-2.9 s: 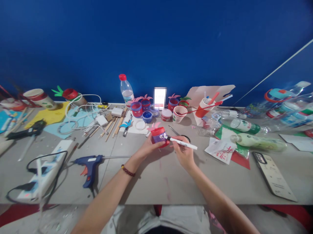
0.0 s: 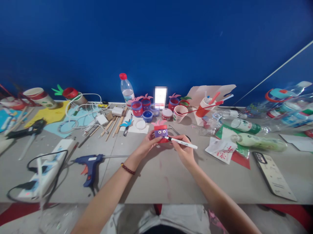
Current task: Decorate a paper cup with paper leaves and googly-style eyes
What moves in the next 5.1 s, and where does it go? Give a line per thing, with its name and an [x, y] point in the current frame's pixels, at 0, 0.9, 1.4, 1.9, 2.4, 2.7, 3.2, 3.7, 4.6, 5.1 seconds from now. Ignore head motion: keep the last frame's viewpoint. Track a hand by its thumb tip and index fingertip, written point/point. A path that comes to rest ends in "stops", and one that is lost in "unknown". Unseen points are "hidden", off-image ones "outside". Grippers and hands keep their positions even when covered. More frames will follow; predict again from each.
left hand: [163, 137]/[161, 130] [166, 141]/[163, 131] stops

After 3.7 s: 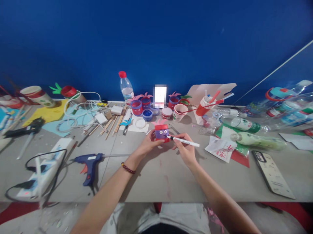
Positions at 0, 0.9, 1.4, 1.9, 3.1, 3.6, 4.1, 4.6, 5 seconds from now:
white marker pen: [185, 141] [187, 141] [186, 142] [192, 139] [194, 135] [193, 136] [189, 138] [185, 139] [182, 140]
white marker cap: hidden hidden hidden hidden hidden [147, 132] [158, 135] [161, 137] [162, 137]
left hand: [167, 140]/[163, 130] [167, 140]/[163, 130] [166, 140]/[163, 130] [164, 138]/[157, 126] [151, 136]/[153, 130] [150, 131]/[152, 126] [159, 135]/[158, 129] [163, 137]/[160, 130] [164, 139]/[163, 131]
right hand: [174, 138]/[175, 140] [178, 137]/[178, 138] [175, 139]/[176, 139] [185, 133]/[184, 132] [192, 132]/[185, 133] [189, 132]/[185, 133] [182, 136]/[183, 137] [178, 137]/[178, 138] [174, 138]/[174, 138]

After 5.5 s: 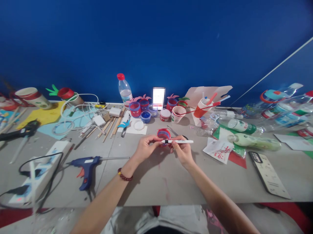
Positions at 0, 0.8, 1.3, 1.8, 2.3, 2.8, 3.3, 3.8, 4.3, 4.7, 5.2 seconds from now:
red and purple cup with eyes and pink leaves: [164, 136] [164, 136] [164, 136] [164, 136] [163, 138] [163, 138] [163, 138] [163, 138] [161, 134] [158, 133] [159, 131]
white marker pen: [179, 142] [178, 144] [173, 141] [175, 144] [222, 129] [220, 106] [219, 97] [217, 101] stops
white marker cap: [162, 142] [159, 143] [157, 135] [170, 129] [239, 115] hidden hidden hidden hidden hidden hidden
left hand: [162, 142]/[162, 141] [162, 144]/[162, 144] [147, 132]/[149, 135] [146, 134]/[150, 136] [161, 148]/[157, 127] [161, 147]/[156, 125] [163, 148]/[157, 127] [163, 147]/[159, 129] [164, 144]/[158, 129] [161, 139]/[159, 126] [161, 138]/[157, 128]
right hand: [173, 141]/[172, 142] [177, 142]/[171, 143] [182, 136]/[167, 137] [178, 143]/[168, 135] [210, 134]/[237, 111] unknown

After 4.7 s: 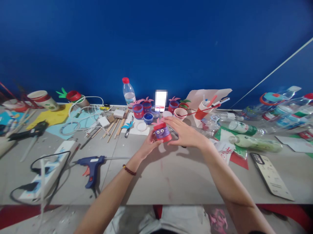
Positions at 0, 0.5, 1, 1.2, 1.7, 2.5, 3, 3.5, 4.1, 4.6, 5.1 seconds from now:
red and purple cup with eyes and pink leaves: [162, 133] [162, 131] [161, 132] [158, 130] [134, 122] [135, 123] [135, 122] [134, 122] [131, 122] stops
clear plastic bottle bottom: [156, 114] [156, 114] [156, 114] [156, 114] [156, 114] [157, 113] [159, 109] [160, 135] [161, 138] stops
left hand: [164, 139]/[162, 127] [164, 138]/[160, 129] [163, 138]/[158, 128] [161, 136]/[154, 126] [144, 125]/[128, 121] [144, 126]/[129, 121] [145, 126]/[130, 121] [143, 125]/[129, 121] [142, 125]/[127, 121] stops
right hand: [168, 144]/[161, 121] [168, 139]/[161, 122] [167, 140]/[159, 122] [165, 140]/[159, 119] [160, 117]/[158, 109] [157, 112]/[156, 113] [162, 107]/[160, 109] [166, 134]/[162, 137] [161, 124]/[159, 119] [148, 124]/[149, 113] [154, 121]/[154, 111]

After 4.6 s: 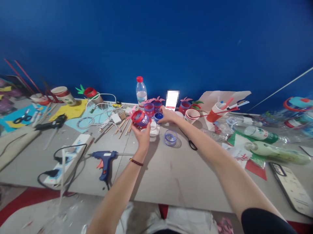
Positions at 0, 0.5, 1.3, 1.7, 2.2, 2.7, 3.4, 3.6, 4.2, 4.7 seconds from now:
red and purple cup with eyes and pink leaves: [140, 120] [142, 119] [142, 120] [141, 119] [140, 120] [135, 121] [137, 121] [138, 121] [142, 120] [148, 121]
open blue paint jar: [159, 117] [163, 115] [166, 114] [166, 114] [166, 114] [166, 114] [166, 114] [166, 114] [166, 114] hidden
white round jar lid: hidden hidden hidden hidden hidden [151, 123] [163, 123] [166, 124] stops
left hand: [150, 122]/[135, 118] [151, 123]/[136, 118] [152, 123]/[138, 118] [152, 123]/[138, 118] [151, 122]/[137, 119] [145, 121]/[131, 120] [147, 122]/[133, 120] [148, 122]/[134, 119] [151, 123]/[138, 119] [157, 125]/[144, 119]
right hand: [158, 123]/[159, 112] [164, 121]/[164, 111] [177, 123]/[174, 113] [177, 120]/[174, 112] unknown

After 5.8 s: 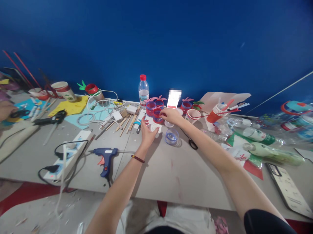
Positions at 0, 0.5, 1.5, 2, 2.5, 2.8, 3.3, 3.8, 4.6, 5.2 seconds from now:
red and purple cup with eyes and pink leaves: [158, 116] [157, 117] [157, 117] [157, 117] [157, 117] [157, 117] [157, 117] [157, 117] [155, 113] [148, 109]
water bottle with red cap: [144, 91] [144, 91] [137, 92] [134, 91] stops
red and purple cup with pink leaves: [151, 109] [151, 109] [151, 109] [151, 109] [149, 109] [148, 108] [147, 104] stops
right hand: [161, 116]/[160, 116] [153, 101]/[153, 99] [134, 90]/[139, 84] [131, 91]/[138, 83] [148, 112]/[145, 99] [148, 111]/[144, 100] [145, 105]/[145, 94] [144, 102]/[145, 92] [157, 117]/[152, 108] [147, 112]/[147, 103]

